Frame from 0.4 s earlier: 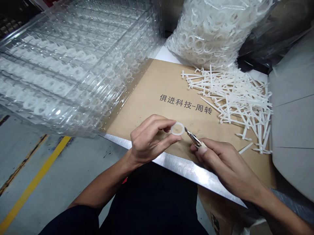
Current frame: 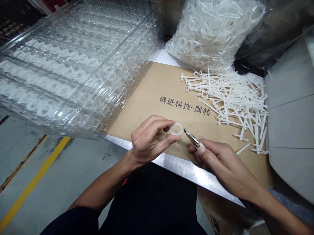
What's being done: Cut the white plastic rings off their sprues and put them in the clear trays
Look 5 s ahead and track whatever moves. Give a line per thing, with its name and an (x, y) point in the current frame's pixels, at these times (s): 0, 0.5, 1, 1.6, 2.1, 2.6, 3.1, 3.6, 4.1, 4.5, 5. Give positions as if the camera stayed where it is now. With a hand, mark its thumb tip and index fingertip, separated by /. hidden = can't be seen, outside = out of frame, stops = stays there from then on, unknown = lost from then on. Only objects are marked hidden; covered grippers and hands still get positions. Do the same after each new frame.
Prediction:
metal side cutters: (193, 140) (196, 139) (194, 138) (193, 140) (189, 155) (166, 176) (170, 176) (185, 147) (204, 136) (191, 135) (189, 135)
white plastic ring: (177, 129) (158, 131) hidden hidden hidden hidden hidden hidden hidden hidden hidden
white plastic ring: hidden hidden hidden hidden hidden hidden (176, 120) (174, 123) (175, 120) (165, 117) (172, 123)
white plastic sprue: (243, 149) (243, 149) (243, 149) (243, 149) (243, 149) (243, 149) (188, 122) (186, 124) (188, 116) (184, 110) (191, 117)
left hand: (181, 138)/(175, 124) (162, 136)/(162, 123) (25, 46)/(29, 24) (100, 62)/(111, 61) (140, 83)/(150, 76) (228, 149)/(231, 143) (180, 121)/(180, 120) (178, 126)/(178, 121) (180, 126)/(178, 118) (172, 122)/(168, 112) (177, 129)/(173, 119)
right hand: (196, 144)/(194, 159) (197, 143)/(200, 162) (196, 142)/(193, 157) (196, 145)/(194, 161) (189, 162)/(182, 155) (173, 185)/(172, 166) (178, 185)/(174, 170) (191, 157)/(184, 146) (203, 145)/(199, 134) (193, 141)/(189, 147) (192, 141)/(194, 156)

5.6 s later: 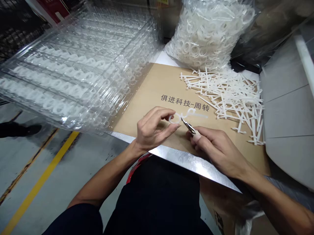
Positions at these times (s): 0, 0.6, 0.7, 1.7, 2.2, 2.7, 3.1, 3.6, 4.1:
white plastic sprue: (194, 114) (196, 116) (197, 116) (199, 117) (200, 123) (213, 123) stops
left hand: (180, 124)/(176, 115) (181, 126)/(178, 116) (181, 126)/(179, 116) (182, 128)/(180, 117) (182, 127)/(178, 117) (184, 130)/(178, 117) stops
right hand: (194, 133)/(197, 148) (193, 132)/(197, 148) (193, 132)/(197, 147) (193, 133)/(197, 148) (192, 132)/(190, 144) (197, 130)/(190, 141) stops

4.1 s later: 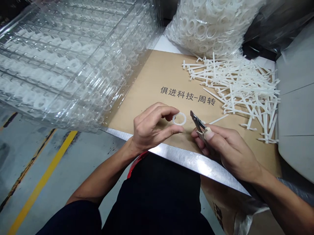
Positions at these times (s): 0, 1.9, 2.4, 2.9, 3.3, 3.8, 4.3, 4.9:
metal side cutters: (198, 123) hidden hidden (205, 121) (187, 126) (187, 131) (188, 132) (182, 130)
left hand: (187, 129)/(179, 114) (15, 5)/(16, 2) outside unknown

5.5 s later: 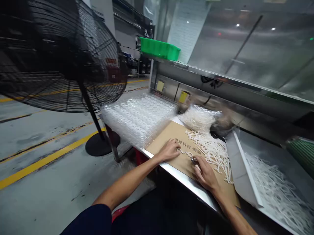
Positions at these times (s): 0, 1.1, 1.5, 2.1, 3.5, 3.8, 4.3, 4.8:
metal side cutters: (195, 161) hidden hidden (198, 145) (193, 159) stops
white plastic ring: (179, 150) hidden hidden hidden (185, 153) stops
white plastic sprue: (187, 154) hidden hidden hidden (195, 154) stops
white plastic ring: (190, 155) hidden hidden hidden (198, 151) stops

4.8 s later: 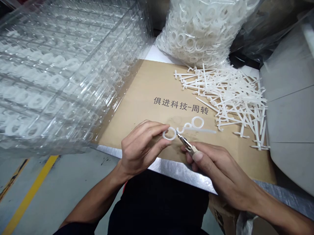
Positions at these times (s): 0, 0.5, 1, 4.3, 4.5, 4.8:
metal side cutters: (185, 143) (186, 143) (186, 143) hidden (190, 147) (175, 165)
white plastic sprue: (194, 129) (189, 129) (231, 151) stops
left hand: (171, 141)/(172, 128) (172, 140)/(170, 129) (170, 139)/(168, 130) (4, 20)/(13, 23) outside (179, 98)/(180, 91)

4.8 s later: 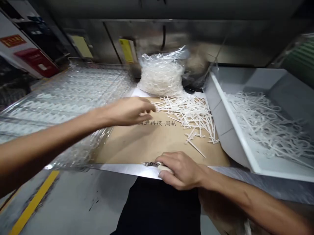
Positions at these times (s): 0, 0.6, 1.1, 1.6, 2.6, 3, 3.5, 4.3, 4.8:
metal side cutters: (155, 165) (148, 184) (147, 183) (152, 177) (163, 145) stops
white plastic sprue: (195, 147) (195, 147) (199, 143) (164, 137) (159, 131) (163, 132) (164, 133) (165, 134) (166, 136)
left hand: (150, 118)/(151, 114) (192, 136)/(193, 138) (189, 129)/(193, 131) (155, 139)/(156, 133) (150, 142)/(147, 134) (152, 144)/(148, 135) (153, 145)/(150, 135) (153, 146)/(150, 135) (154, 147)/(151, 135)
right hand: (158, 173)/(156, 167) (155, 194)/(157, 176) (155, 193)/(157, 176) (158, 188)/(158, 174) (165, 148)/(168, 158) (165, 148)/(167, 157) (165, 148)/(167, 159) (165, 148)/(166, 158) (166, 150)/(169, 161)

